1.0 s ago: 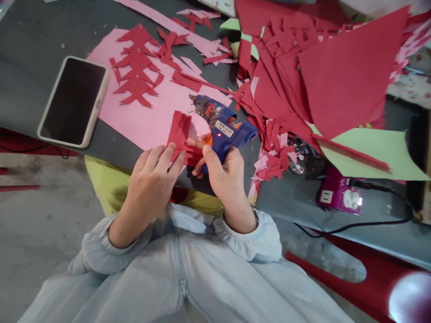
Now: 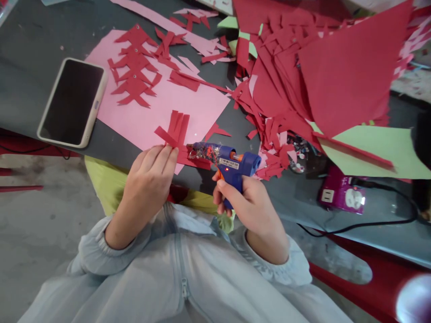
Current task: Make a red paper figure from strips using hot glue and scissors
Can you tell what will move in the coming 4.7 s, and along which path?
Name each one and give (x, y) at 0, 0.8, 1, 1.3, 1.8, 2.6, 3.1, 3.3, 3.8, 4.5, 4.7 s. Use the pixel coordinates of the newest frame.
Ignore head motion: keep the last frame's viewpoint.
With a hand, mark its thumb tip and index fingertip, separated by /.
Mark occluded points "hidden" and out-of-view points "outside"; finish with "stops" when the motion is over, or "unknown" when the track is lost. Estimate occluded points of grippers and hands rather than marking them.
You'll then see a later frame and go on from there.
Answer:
blue hot glue gun: (228, 162) (220, 164) (220, 164) (220, 164) (218, 163) (264, 145) (250, 145) (233, 143) (221, 140) stops
right hand: (215, 180)/(214, 183) (208, 183)/(214, 200) (208, 183)/(215, 201) (208, 184)/(212, 197) (208, 183)/(213, 199) (238, 164)/(239, 167) (228, 161)/(222, 165) (214, 160)/(205, 162) (203, 161)/(200, 153) stops

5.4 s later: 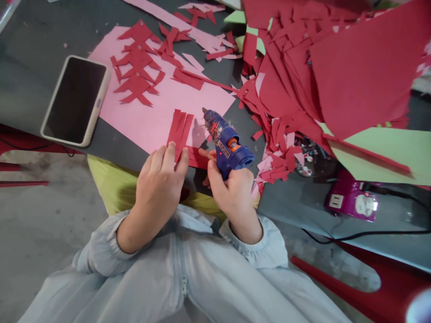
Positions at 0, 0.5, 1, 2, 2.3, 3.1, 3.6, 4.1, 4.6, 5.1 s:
blue hot glue gun: (225, 144) (239, 143) (238, 142) (227, 140) stops
left hand: (176, 170)/(186, 151) (176, 171)/(185, 150) (173, 170)/(186, 150) (171, 121)/(182, 110) (171, 119)/(181, 114) (182, 126)/(174, 131) (161, 154)/(167, 152) (154, 163)/(163, 155) (168, 156)/(174, 150) (169, 151)/(170, 153)
right hand: (207, 162)/(203, 153) (216, 160)/(205, 154) (215, 160)/(204, 155) (210, 159)/(203, 153) stops

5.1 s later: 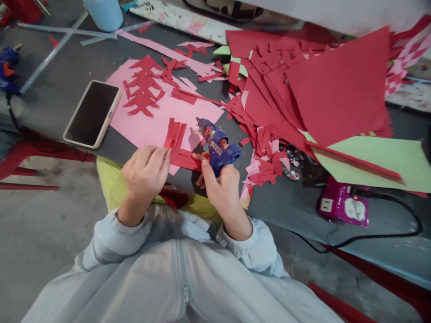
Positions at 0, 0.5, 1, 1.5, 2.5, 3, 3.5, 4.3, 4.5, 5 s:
blue hot glue gun: (216, 144) (217, 144) (220, 147) (220, 157) (213, 156) (212, 156) (222, 150) (241, 133) (238, 133) (236, 135)
left hand: (165, 153)/(166, 155) (162, 171)/(165, 174) (165, 171)/(167, 176) (167, 175)/(169, 177) (169, 178)/(167, 186) (170, 177)/(167, 185) (168, 177)/(167, 184) (160, 174)/(164, 167) (161, 171)/(166, 163) (172, 165)/(172, 151)
right hand: (201, 160)/(199, 157) (202, 159)/(198, 156) (201, 163)/(196, 158) (205, 173)/(206, 181) (202, 173)/(212, 191) (201, 172)/(210, 191) (207, 168)/(210, 176) (222, 150)/(222, 153) (219, 151)/(219, 155) (217, 151)/(216, 157)

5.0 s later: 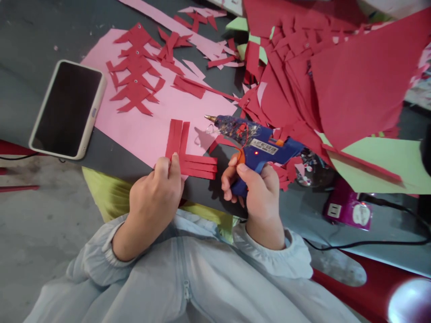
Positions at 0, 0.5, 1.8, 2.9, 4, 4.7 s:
left hand: (177, 175)/(176, 156) (174, 175)/(174, 154) (172, 166)/(172, 157) (188, 183)/(182, 155) (195, 175)/(185, 149) (194, 180)/(188, 150)

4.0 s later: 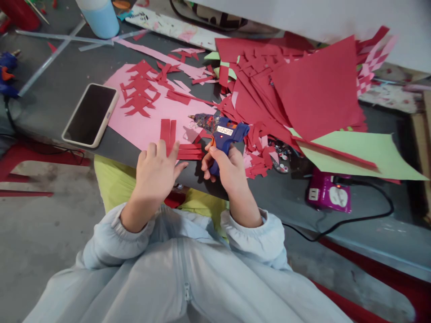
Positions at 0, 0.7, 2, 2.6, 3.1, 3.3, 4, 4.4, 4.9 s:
blue hot glue gun: (223, 131) (222, 131) (221, 131) (228, 130) (235, 129) (234, 130) (231, 132) (228, 133) (226, 133)
woven red paper strips: (173, 145) (173, 145) (174, 146) (172, 143) (170, 146) (169, 149) (165, 153) stops
left hand: (184, 163)/(176, 143) (184, 168)/(178, 144) (169, 153)/(159, 135) (167, 148)/(156, 122) (151, 140)/(159, 140) (153, 156)/(161, 159) (143, 169)/(153, 164) (147, 172)/(157, 162) (141, 178)/(158, 171)
right hand: (206, 145)/(208, 150) (206, 144)/(208, 149) (206, 144)/(208, 149) (211, 142)/(212, 147) (217, 141)/(217, 145) (217, 142)/(217, 147) (215, 146)/(215, 149) (211, 147)/(212, 151) (211, 148)/(212, 151)

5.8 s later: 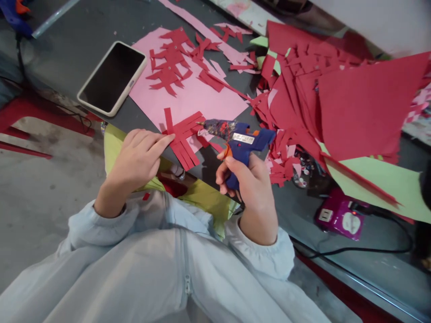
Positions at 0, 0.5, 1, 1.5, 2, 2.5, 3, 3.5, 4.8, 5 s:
blue hot glue gun: (240, 138) (214, 155) (209, 155) (209, 155) (209, 155) (209, 155) (207, 154) (207, 153) (251, 137) (251, 137)
left hand: (156, 154)/(174, 139) (158, 153)/(172, 137) (159, 152)/(173, 136) (159, 154)/(172, 137) (159, 154)/(173, 136) (159, 155)/(173, 136) (159, 155)/(173, 136) (159, 155)/(172, 136) (157, 155)/(174, 147) (157, 155)/(174, 148)
right hand: (224, 155)/(222, 158) (202, 174)/(204, 180) (197, 174)/(204, 188) (198, 174)/(205, 190) (198, 174)/(205, 190) (198, 174)/(205, 190) (196, 172)/(203, 184) (196, 172)/(205, 186) (231, 152)/(230, 156) (230, 152)/(229, 156)

